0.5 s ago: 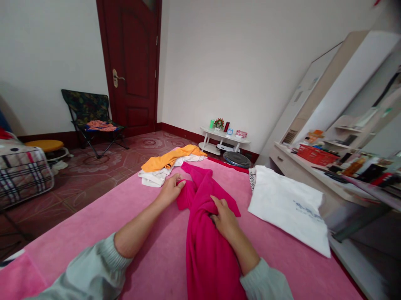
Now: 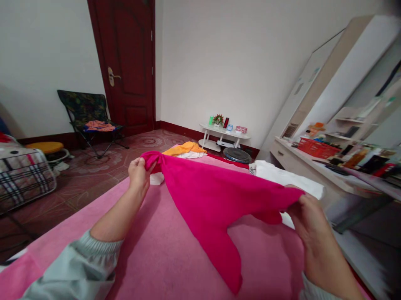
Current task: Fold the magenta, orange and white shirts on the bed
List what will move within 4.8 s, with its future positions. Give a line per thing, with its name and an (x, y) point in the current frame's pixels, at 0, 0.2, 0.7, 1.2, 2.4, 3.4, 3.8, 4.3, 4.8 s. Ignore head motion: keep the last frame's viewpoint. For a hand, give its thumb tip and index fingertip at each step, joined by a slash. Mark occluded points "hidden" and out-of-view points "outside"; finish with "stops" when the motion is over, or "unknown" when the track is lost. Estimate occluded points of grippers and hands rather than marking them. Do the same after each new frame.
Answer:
magenta shirt: (212, 196) (201, 224) (208, 232) (249, 232) (203, 235) (200, 236) (201, 236) (206, 286) (214, 204)
left hand: (144, 159)/(143, 159) (168, 159)/(168, 158) (200, 188)/(201, 179) (214, 254)/(217, 234) (186, 201)/(186, 194) (184, 212)/(185, 199) (185, 206)/(190, 202) outside (199, 203)/(203, 191)

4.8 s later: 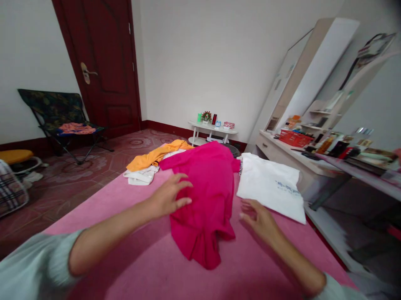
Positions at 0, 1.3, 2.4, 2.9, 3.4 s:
magenta shirt: (204, 196) (191, 229) (192, 209) (197, 209) (204, 208)
left hand: (190, 196)/(193, 185) (139, 263)/(121, 275) (167, 152)/(165, 150) (196, 175)/(189, 168) (196, 176)/(190, 170)
right hand: (242, 210)/(241, 198) outside (210, 196)/(206, 194) (211, 195)/(208, 191) (237, 175)/(233, 171)

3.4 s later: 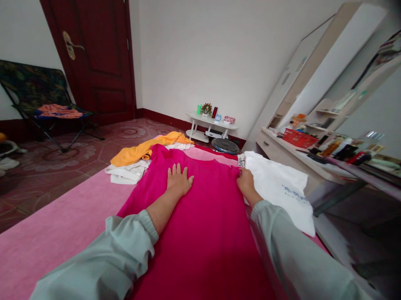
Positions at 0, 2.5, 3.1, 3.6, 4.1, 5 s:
magenta shirt: (200, 212) (192, 215) (193, 219) (191, 230) (192, 216) (192, 216)
left hand: (193, 176)/(186, 168) (189, 170)/(190, 152) (88, 283)/(120, 244) (39, 296)/(62, 288) unknown
right hand: (240, 177)/(236, 172) (228, 179)/(232, 165) unknown

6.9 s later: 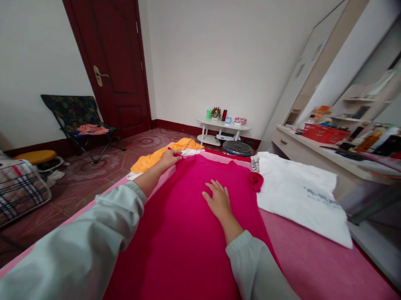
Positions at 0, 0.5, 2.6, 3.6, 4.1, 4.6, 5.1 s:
magenta shirt: (191, 218) (192, 218) hidden (217, 218) (216, 212) (213, 211) (220, 212)
left hand: (180, 157)/(181, 154) (188, 151)/(191, 146) unknown
right hand: (205, 192)/(206, 184) (205, 192)/(206, 184) (220, 170)/(224, 166) (219, 167)/(220, 165) (202, 161)/(207, 153) (209, 156)/(212, 151) (219, 167)/(225, 168)

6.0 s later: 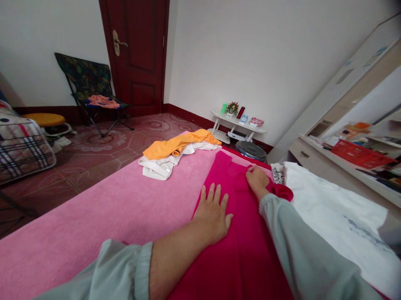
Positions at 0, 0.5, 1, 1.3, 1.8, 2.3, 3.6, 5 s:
magenta shirt: (239, 225) (238, 234) (238, 234) (238, 234) (238, 234) outside (262, 269) (241, 270)
right hand: (251, 172)/(251, 169) (237, 167)/(235, 165) (242, 195)/(239, 182) (245, 235)/(243, 215) (250, 282)/(241, 248) outside outside (260, 166)/(259, 161)

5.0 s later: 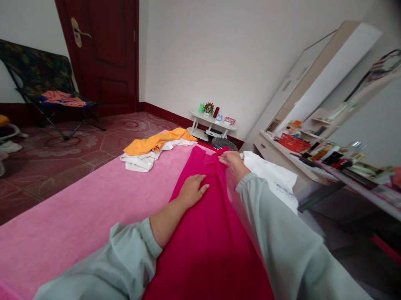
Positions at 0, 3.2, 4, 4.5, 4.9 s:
magenta shirt: (207, 221) (197, 204) (202, 203) (204, 206) hidden
left hand: (208, 185)/(206, 176) (204, 161)/(204, 152) (216, 185)/(214, 177) (216, 185)/(214, 177) unknown
right hand: (221, 153)/(221, 150) (201, 251)/(195, 245) (228, 159)/(225, 157) (225, 153)/(226, 152) unknown

